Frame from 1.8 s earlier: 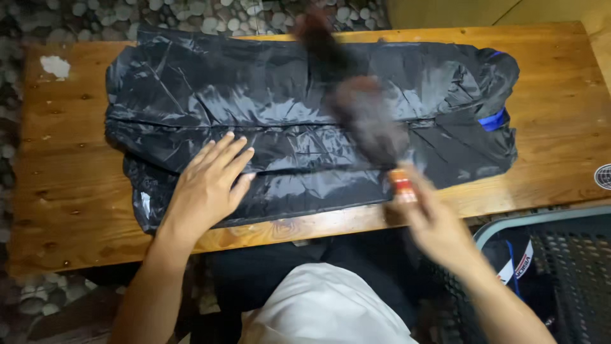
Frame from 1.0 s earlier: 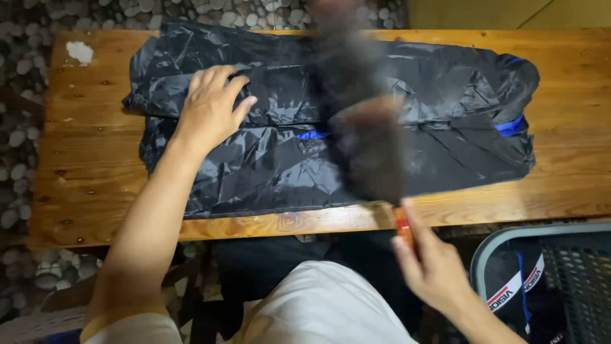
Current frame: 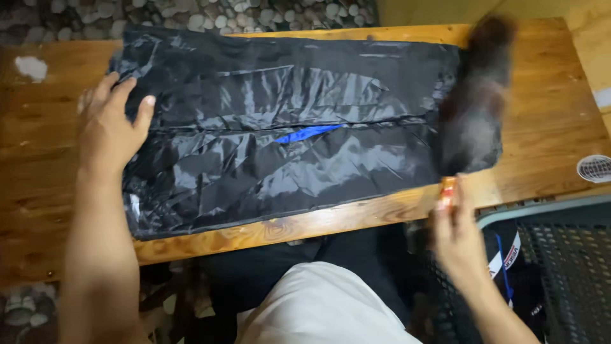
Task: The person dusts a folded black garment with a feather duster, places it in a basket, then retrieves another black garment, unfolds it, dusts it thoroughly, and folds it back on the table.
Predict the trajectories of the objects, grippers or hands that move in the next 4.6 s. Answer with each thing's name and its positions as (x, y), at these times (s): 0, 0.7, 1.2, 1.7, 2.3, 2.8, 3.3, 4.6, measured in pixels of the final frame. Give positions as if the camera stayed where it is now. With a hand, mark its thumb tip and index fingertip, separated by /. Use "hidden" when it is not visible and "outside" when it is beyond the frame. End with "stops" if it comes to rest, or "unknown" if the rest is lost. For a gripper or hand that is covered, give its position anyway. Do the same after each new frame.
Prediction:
black nylon garment: (301, 126) (304, 124) (309, 123) (319, 120) (314, 123) (307, 129) (304, 128) (300, 87)
feather duster with orange handle: (473, 115) (454, 118) (459, 101) (289, 129) (249, 154) (542, 124) (368, 125) (511, 94)
left hand: (149, 100)/(134, 81) (236, 199)/(227, 177) (167, 121)/(142, 108) (149, 93)/(133, 93) (142, 90)/(134, 93) (154, 103)/(125, 86) (274, 224)/(266, 192) (237, 51)/(226, 50)
right hand: (440, 206)/(459, 177) (443, 208)/(455, 181) (441, 212)/(460, 176) (350, 251)/(352, 208) (332, 252)/(326, 213) (502, 205)/(526, 184) (405, 230)/(408, 191) (502, 180)/(521, 152)

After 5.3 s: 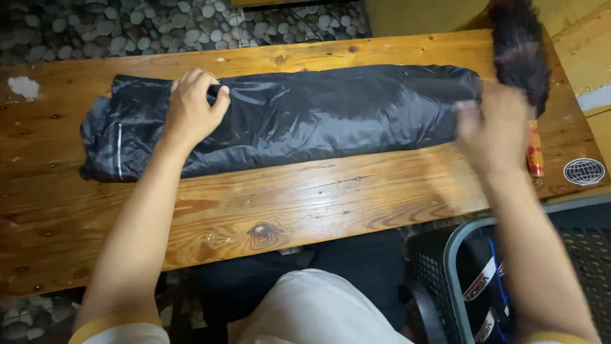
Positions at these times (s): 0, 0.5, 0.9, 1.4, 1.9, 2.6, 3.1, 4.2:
black nylon garment: (286, 118) (300, 126) (301, 126) (302, 129) (305, 127) (309, 127) (305, 124) (297, 127)
left hand: (223, 90)/(216, 88) (237, 99)/(229, 91) (203, 106)/(191, 87) (178, 106)/(167, 84) (161, 106)/(158, 89) (156, 108)/(154, 93) (238, 138)/(227, 106) (189, 130)/(172, 103)
right hand: (463, 104)/(478, 89) (366, 108)/(373, 82) (422, 94)/(425, 78) (428, 91)/(428, 78) (441, 88)/(437, 75) (234, 144)/(235, 107) (245, 137)/(242, 110) (413, 102)/(416, 80)

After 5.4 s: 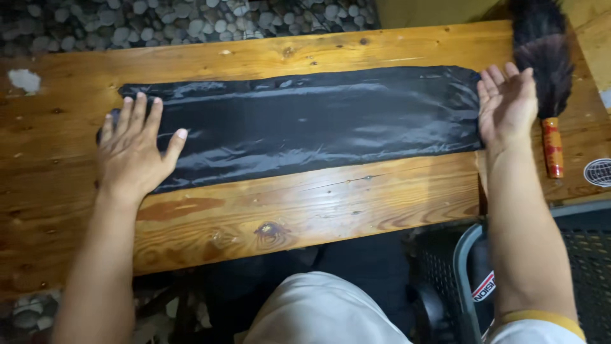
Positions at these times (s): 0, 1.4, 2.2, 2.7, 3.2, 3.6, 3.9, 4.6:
black nylon garment: (298, 126) (302, 128) (312, 123) (305, 127) (306, 126) (305, 125) (305, 127) (319, 123)
left hand: (184, 130)/(156, 98) (179, 132)/(151, 101) (159, 128)/(143, 101) (158, 130)/(143, 101) (156, 130)/(138, 101) (117, 161)/(59, 150) (111, 171)/(48, 163) (181, 169)/(138, 153)
right hand: (531, 72)/(506, 63) (407, 110)/(418, 80) (441, 105)/(447, 83) (273, 124)/(270, 93) (175, 146)/(169, 112) stops

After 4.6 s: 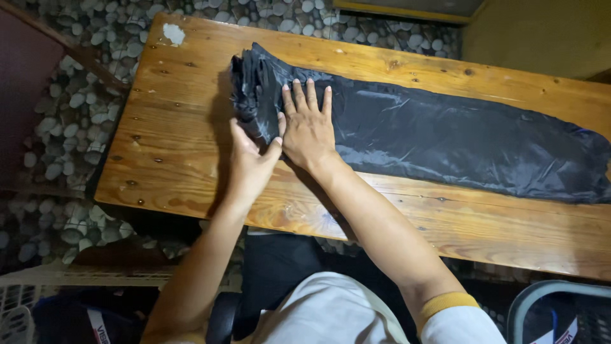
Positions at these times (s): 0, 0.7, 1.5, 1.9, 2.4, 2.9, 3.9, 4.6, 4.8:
black nylon garment: (415, 134) (432, 136) (441, 138) (443, 136) (441, 138) (444, 138) (442, 137) (444, 135) (450, 137)
left hand: (280, 140)/(250, 116) (283, 151)/(276, 111) (297, 169)/(307, 124) (338, 117)/(333, 91) (331, 128)/(338, 95) (312, 113)/(316, 74) (316, 137)/(292, 119) (338, 141)/(319, 132) (337, 152)/(319, 143)
right hand: (279, 117)/(285, 89) (282, 115)/(284, 94) (326, 129)/(330, 102) (357, 117)/(371, 81) (297, 127)/(319, 91) (297, 134)/(323, 96) (329, 125)/(334, 96) (344, 127)/(345, 104) (347, 130)/(348, 110)

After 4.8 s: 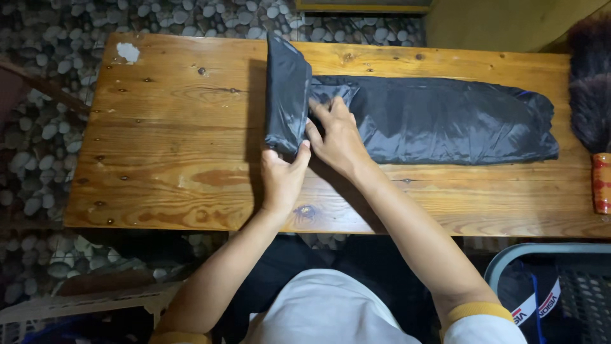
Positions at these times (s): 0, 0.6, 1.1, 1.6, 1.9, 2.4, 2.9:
black nylon garment: (406, 118) (429, 120) stops
left hand: (303, 147)/(284, 141) (325, 156)/(310, 107) (325, 163)/(320, 115) (325, 162)/(336, 120) (324, 160)/(338, 126) (369, 112)/(369, 84) (367, 117)/(366, 90)
right hand: (307, 124)/(307, 105) (324, 92)/(336, 95) (356, 106)/(350, 99) (375, 118)/(382, 92) (368, 130)/(364, 96) (364, 124)/(370, 97) (371, 116)/(373, 96)

